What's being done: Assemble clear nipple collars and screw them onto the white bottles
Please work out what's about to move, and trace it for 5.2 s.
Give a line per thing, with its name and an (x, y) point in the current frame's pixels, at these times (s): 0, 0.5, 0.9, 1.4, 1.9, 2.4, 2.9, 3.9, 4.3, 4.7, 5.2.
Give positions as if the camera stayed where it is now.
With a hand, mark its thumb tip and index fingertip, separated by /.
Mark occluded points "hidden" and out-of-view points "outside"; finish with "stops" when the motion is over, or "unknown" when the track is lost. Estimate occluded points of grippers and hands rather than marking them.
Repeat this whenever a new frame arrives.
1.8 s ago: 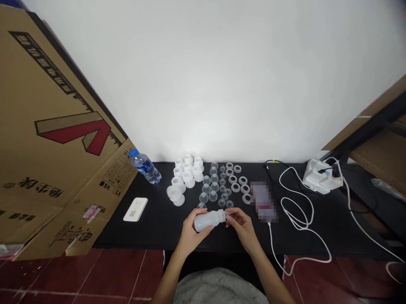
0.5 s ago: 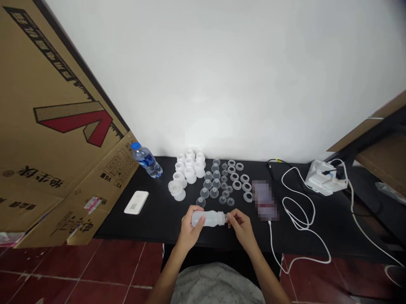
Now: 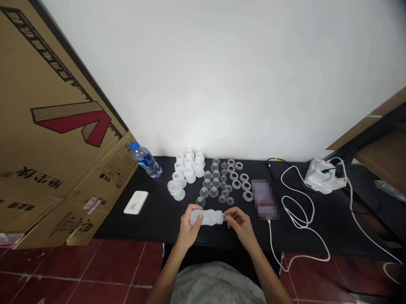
left hand: (202, 213)/(201, 212) (202, 214)/(201, 212) (206, 217)/(203, 211) (205, 217)/(203, 210) (205, 217)/(203, 209) (208, 221)/(204, 212) (210, 222)/(208, 211) (213, 228)/(215, 213) (213, 225)/(212, 211) (213, 226)/(212, 215) (212, 226)/(213, 215)

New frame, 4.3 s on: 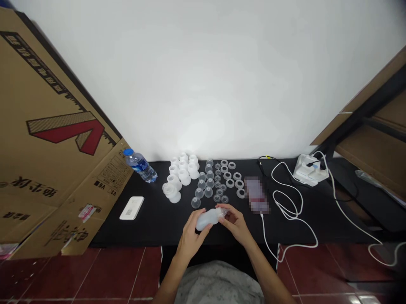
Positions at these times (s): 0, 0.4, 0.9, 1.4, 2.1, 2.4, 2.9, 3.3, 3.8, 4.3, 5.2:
white baby bottle with nipple collar: (209, 219) (209, 219) (208, 220) (210, 220) (210, 222) (210, 221) (207, 219) (190, 214) (187, 212) (191, 208) (199, 210)
clear bottle cap: (196, 203) (196, 203) (196, 203) (196, 203) (196, 203) (196, 203) (196, 203) (198, 206) (201, 210) (222, 205) (218, 210)
left hand: (208, 223)/(207, 210) (209, 224)/(207, 213) (208, 223)/(208, 213) (209, 225)/(209, 214) (209, 228)/(208, 215) (211, 228)/(210, 212) (208, 223)/(207, 210) (188, 219)/(186, 212) (182, 217)/(176, 213) (185, 212)/(177, 205) (192, 211)/(187, 202)
right hand: (219, 219)/(218, 206) (219, 218)/(217, 209) (223, 212)/(219, 206) (219, 220)/(217, 207) (218, 221)/(216, 208) (218, 218)/(216, 208) (220, 216)/(218, 207) (221, 210)/(214, 207) (202, 214)/(194, 204) (226, 206)/(226, 202) (222, 213)/(222, 205)

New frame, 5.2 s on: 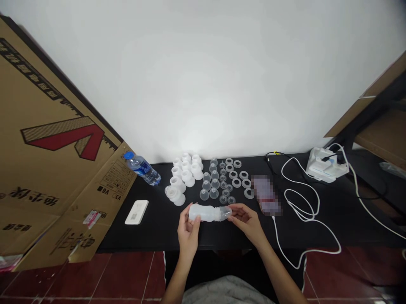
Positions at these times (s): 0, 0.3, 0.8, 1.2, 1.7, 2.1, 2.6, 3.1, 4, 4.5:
white baby bottle with nipple collar: (205, 213) (204, 212) (204, 219) (204, 220) (209, 220) (216, 222) (217, 222) (213, 226) (187, 202) (177, 201)
clear bottle cap: (225, 213) (223, 212) (224, 215) (225, 218) (229, 212) (235, 213) (234, 213) (219, 211) (184, 198) (172, 197)
capped white baby bottle: (175, 196) (175, 196) (175, 196) (175, 196) (175, 196) (175, 196) (175, 196) (175, 196) (175, 196) (165, 193)
left hand: (197, 215)/(192, 205) (196, 214)/(189, 205) (199, 219)/(197, 209) (203, 221)/(198, 214) (207, 224)/(201, 214) (215, 231)/(209, 218) (216, 231)/(212, 217) (215, 234)/(213, 222) (194, 207)/(187, 202) (184, 207)/(176, 204)
right hand: (229, 217)/(229, 208) (228, 219)/(228, 210) (229, 220)/(230, 215) (230, 223)/(232, 219) (229, 221)/(234, 214) (229, 222)/(230, 208) (233, 216)/(232, 207) (239, 219)/(229, 205) (232, 215)/(228, 213) (236, 209)/(233, 212)

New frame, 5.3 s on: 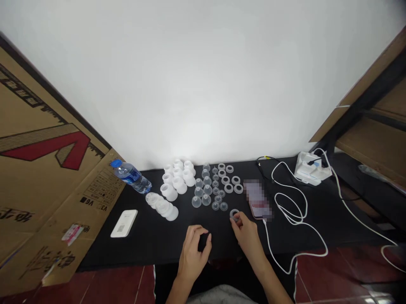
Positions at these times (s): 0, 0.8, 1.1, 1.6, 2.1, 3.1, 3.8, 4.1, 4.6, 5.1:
translucent collar ring: (235, 215) (209, 221) (206, 220) (210, 223) (211, 224) (213, 226) stops
clear silicone nipple: (224, 206) (224, 206) (224, 208) (218, 221) (213, 224) (213, 226) (212, 228) stops
left hand: (207, 236)/(208, 233) (207, 227)/(210, 224) (204, 226)/(206, 224) (208, 230)/(211, 226) (211, 232)/(209, 221) (210, 234)/(212, 228) (207, 233)/(212, 232) stops
right hand: (231, 218)/(231, 219) (224, 210)/(225, 200) (224, 212)/(222, 208) (217, 224)/(217, 217) (217, 227)/(214, 221) (214, 234)/(213, 221) (213, 236)/(215, 217) (211, 239)/(209, 224) (213, 237)/(208, 222) (214, 236)/(211, 222)

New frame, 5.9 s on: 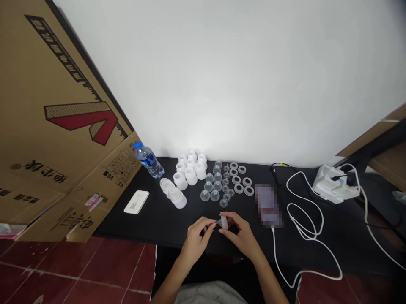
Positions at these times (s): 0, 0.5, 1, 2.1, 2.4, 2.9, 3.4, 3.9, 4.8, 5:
translucent collar ring: (224, 223) (226, 221) (232, 219) (232, 224) (233, 226) (228, 221) stops
clear silicone nipple: (219, 223) (221, 221) (230, 218) (231, 222) (230, 221) stops
white baby bottle body: (191, 177) (191, 177) (191, 177) (207, 220) (212, 222) (207, 229) (216, 227) (213, 228) (214, 227) (217, 226)
left hand: (214, 225)/(217, 224) (209, 220)/(211, 223) (207, 219)/(211, 218) (207, 218)/(210, 213) (216, 227)/(209, 210) (222, 232)/(214, 222) (225, 228)/(223, 220) stops
right hand: (220, 230)/(220, 215) (222, 227)/(222, 212) (230, 219)/(229, 210) (231, 218)/(230, 224) (228, 222)/(227, 226) (232, 218)/(226, 216) (234, 217)/(233, 221) (234, 216)/(232, 221) (230, 220)/(228, 214) (225, 226)/(223, 214)

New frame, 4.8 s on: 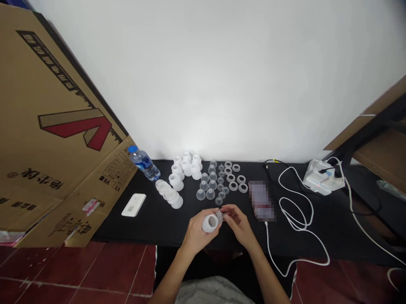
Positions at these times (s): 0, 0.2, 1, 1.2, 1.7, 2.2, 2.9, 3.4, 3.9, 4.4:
clear silicone nipple: (222, 216) (223, 216) (228, 212) (226, 216) (229, 214) (227, 220) (228, 220) (228, 221) (231, 220) (230, 223)
white baby bottle body: (210, 224) (213, 223) (209, 217) (205, 212) (210, 210) (209, 215) (209, 215) (208, 215) (211, 213) (211, 217)
left hand: (217, 223)/(217, 213) (219, 224)/(218, 214) (211, 219)/(208, 210) (206, 215)/(196, 207) (205, 211)/(199, 200) (206, 210)/(201, 203) (205, 210)/(201, 203) (203, 211)/(201, 204) (204, 213)/(201, 202) (204, 216)/(202, 206)
right hand: (225, 216)/(223, 210) (220, 222)/(218, 211) (224, 217)/(224, 205) (222, 221)/(221, 208) (223, 219)/(224, 208) (222, 225)/(226, 220) (223, 222)/(223, 217) (218, 227)/(221, 215) (223, 224)/(224, 214) (224, 221)/(222, 223)

